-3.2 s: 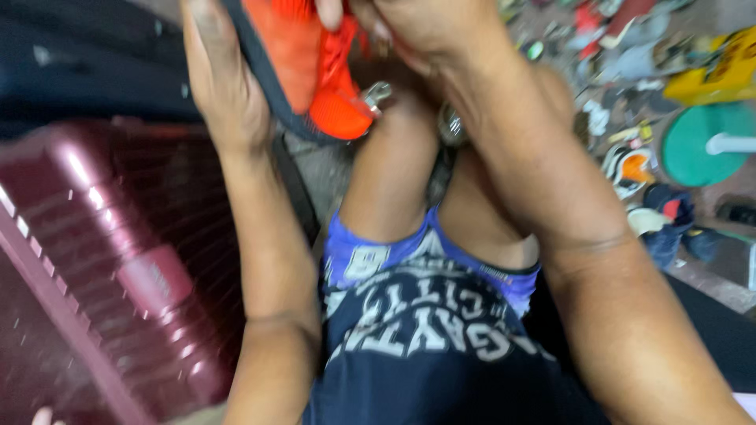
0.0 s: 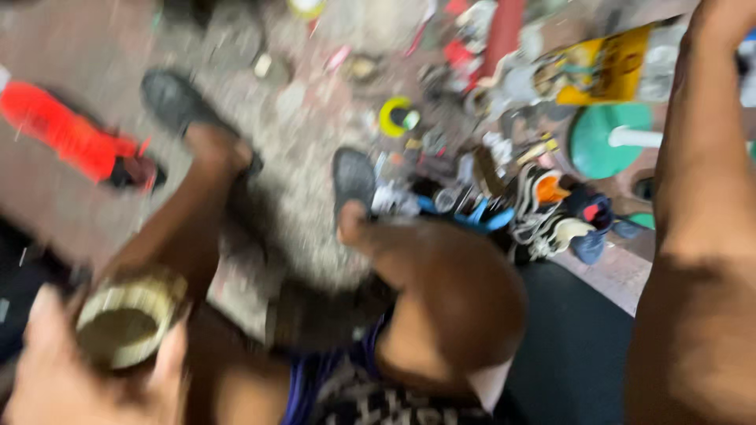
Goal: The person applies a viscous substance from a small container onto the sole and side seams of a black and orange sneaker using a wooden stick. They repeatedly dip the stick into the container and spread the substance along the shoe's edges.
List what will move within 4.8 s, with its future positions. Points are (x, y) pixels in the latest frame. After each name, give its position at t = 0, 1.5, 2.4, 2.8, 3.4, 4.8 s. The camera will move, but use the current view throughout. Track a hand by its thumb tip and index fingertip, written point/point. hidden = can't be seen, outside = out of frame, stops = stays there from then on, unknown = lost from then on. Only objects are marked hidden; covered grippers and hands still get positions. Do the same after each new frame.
black and orange sneaker: (80, 136) (80, 136) (82, 197) (83, 232) outside outside
small crusty glue jar: (125, 321) (177, 356) (119, 352) outside outside outside
left hand: (175, 296)/(22, 278) (94, 271)/(138, 268) unknown

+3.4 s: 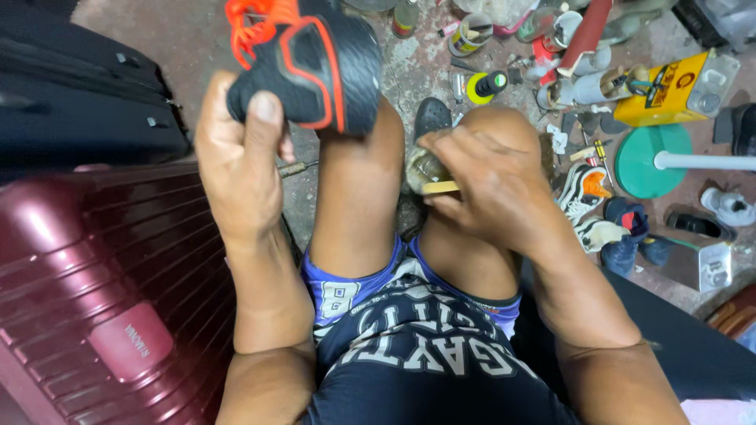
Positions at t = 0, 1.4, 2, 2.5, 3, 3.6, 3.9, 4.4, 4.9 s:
black and orange sneaker: (307, 65) (349, 82) (371, 106) (331, 127) (335, 152) (345, 172) (345, 174) (343, 171) (328, 166)
small crusty glue jar: (430, 170) (419, 196) stops
flat wooden stick: (441, 187) (479, 175) (479, 116) (514, 139) (511, 201) (449, 195) (444, 201) (474, 180) (543, 176)
left hand: (266, 93)/(273, 112) (370, 187)/(280, 101) (383, 185)/(310, 107) (339, 177)/(263, 105) (348, 190)/(279, 133) (357, 211)/(299, 168) (357, 210)/(302, 168) (361, 208)/(302, 164) (339, 203)/(295, 163)
right hand: (433, 204)/(425, 142) (443, 213)/(431, 78) (439, 131)/(415, 70) (520, 98)/(466, 97) (485, 196)/(491, 190) (441, 197)/(440, 184) (442, 211)/(433, 192) (470, 176)/(465, 175) (534, 183)/(530, 164)

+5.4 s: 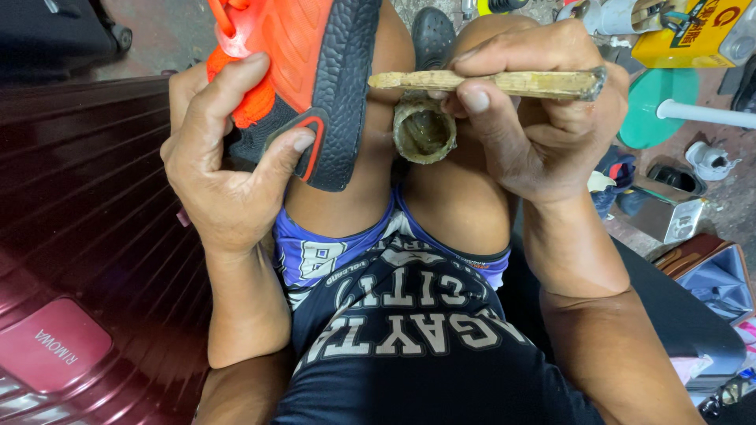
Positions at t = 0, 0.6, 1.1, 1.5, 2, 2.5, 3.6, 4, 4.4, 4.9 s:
black and orange sneaker: (301, 80) (315, 86) (312, 88) (314, 92) (306, 89) (310, 89) (320, 88) (316, 88) stops
flat wooden stick: (487, 83) (468, 59) (474, 70) (465, 79) (450, 114) (465, 110) (464, 109) (462, 110) (457, 109) (468, 82)
left hand: (320, 131)/(257, 73) (332, 144)/(272, 80) (331, 140)/(271, 79) (337, 144)/(281, 83) (324, 128)/(264, 75) (331, 131)/(273, 79) (338, 131)/(285, 81) (337, 131)/(282, 82) stops
right hand: (466, 75)/(480, 67) (437, 56)/(446, 69) (454, 58)/(455, 67) (428, 61)/(448, 60) (427, 100)/(438, 101) (443, 96)/(462, 81) (446, 93)/(458, 89) (444, 96)/(451, 99) (438, 98)/(448, 100) (460, 79)/(466, 72)

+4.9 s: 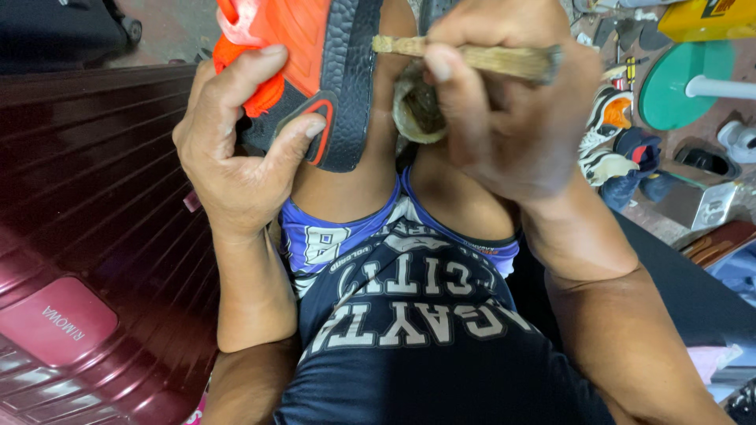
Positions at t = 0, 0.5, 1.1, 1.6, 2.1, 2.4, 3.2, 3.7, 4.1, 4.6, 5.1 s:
black and orange sneaker: (305, 71) (299, 71) (296, 71) (298, 71) (302, 71) (298, 68) (286, 75) (296, 74) (295, 72) (311, 72) (309, 73)
flat wooden stick: (465, 56) (459, 125) (531, 97) (474, 77) (458, 80) (463, 71) (550, 30) (485, 67) (460, 73) stops
left hand: (330, 118)/(270, 65) (322, 121)/(260, 65) (323, 117)/(261, 64) (326, 118)/(264, 64) (326, 118)/(267, 66) (323, 117)/(261, 62) (304, 123)/(242, 58) (316, 114)/(257, 63) (321, 111)/(263, 60) (331, 115)/(275, 64) (334, 121)/(276, 70)
right hand: (456, 52)/(462, 45) (440, 127)/(444, 117) (510, 72)/(510, 74) (455, 63)/(466, 60) (449, 64)/(447, 67) (472, 68)/(473, 68) (530, 21)/(530, 37) (452, 40)/(464, 66) (437, 52)/(455, 60) (440, 46)/(464, 46) (438, 50)/(464, 42)

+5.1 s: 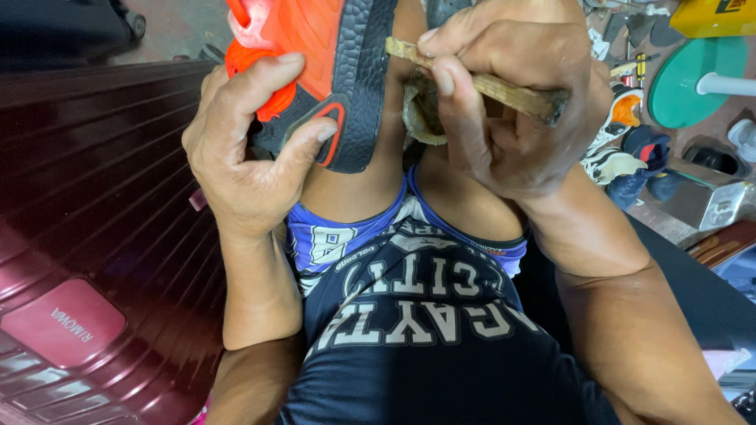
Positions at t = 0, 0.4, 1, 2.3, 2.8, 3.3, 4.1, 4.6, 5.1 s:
black and orange sneaker: (319, 71) (316, 72) (319, 73) (310, 71) (307, 78) (311, 79) (318, 76) (314, 77) (290, 72)
flat wooden stick: (475, 78) (523, 87) (477, 83) (576, 113) (472, 114) (515, 76) (474, 97) (463, 93) (616, 25)
left hand: (343, 120)/(285, 68) (338, 116)/(282, 67) (340, 120)/(284, 68) (336, 118)/(279, 68) (336, 119)/(275, 67) (337, 119)/(276, 68) (342, 123)/(282, 71) (342, 125)/(278, 68) (309, 118)/(242, 51)
right hand: (453, 50)/(480, 43) (487, 56)/(508, 54) (458, 56)/(467, 69) (535, 103)/(544, 100) (451, 109)/(467, 106) (500, 65)/(516, 62) (452, 80)/(476, 77) (449, 79)/(467, 73) (590, 50)/(594, 32)

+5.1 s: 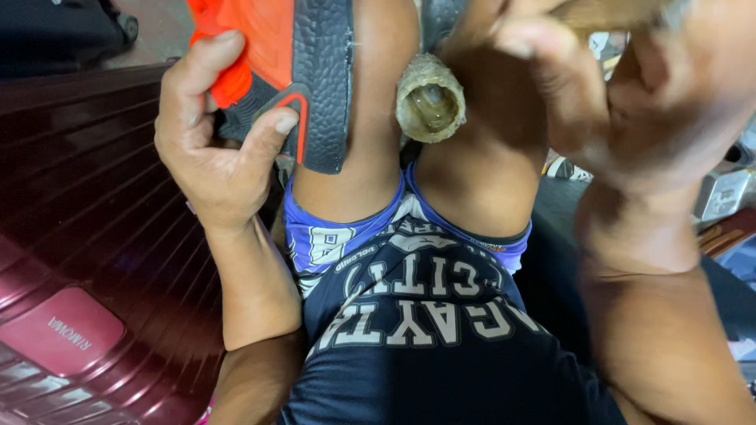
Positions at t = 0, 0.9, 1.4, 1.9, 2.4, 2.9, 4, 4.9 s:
black and orange sneaker: (281, 71) (296, 78) (294, 80) (290, 81) (307, 74) (303, 73) (286, 52) (315, 7)
flat wooden stick: (602, 14) (374, 27) (377, 43) (454, 21) (533, 46) (475, 63) hidden outside
left hand: (302, 117)/(233, 51) (307, 123)/(247, 52) (305, 122)/(245, 55) (307, 119)/(246, 56) (334, 114)/(272, 61) (332, 111)/(269, 57) (315, 112)/(255, 58) (330, 138)/(281, 83)
right hand: (578, 41)/(581, 22) (440, 47)/(418, 22) (422, 58)/(403, 40) (438, 61)/(433, 46) (551, 31)/(555, 7) (485, 55)/(482, 49) outside outside

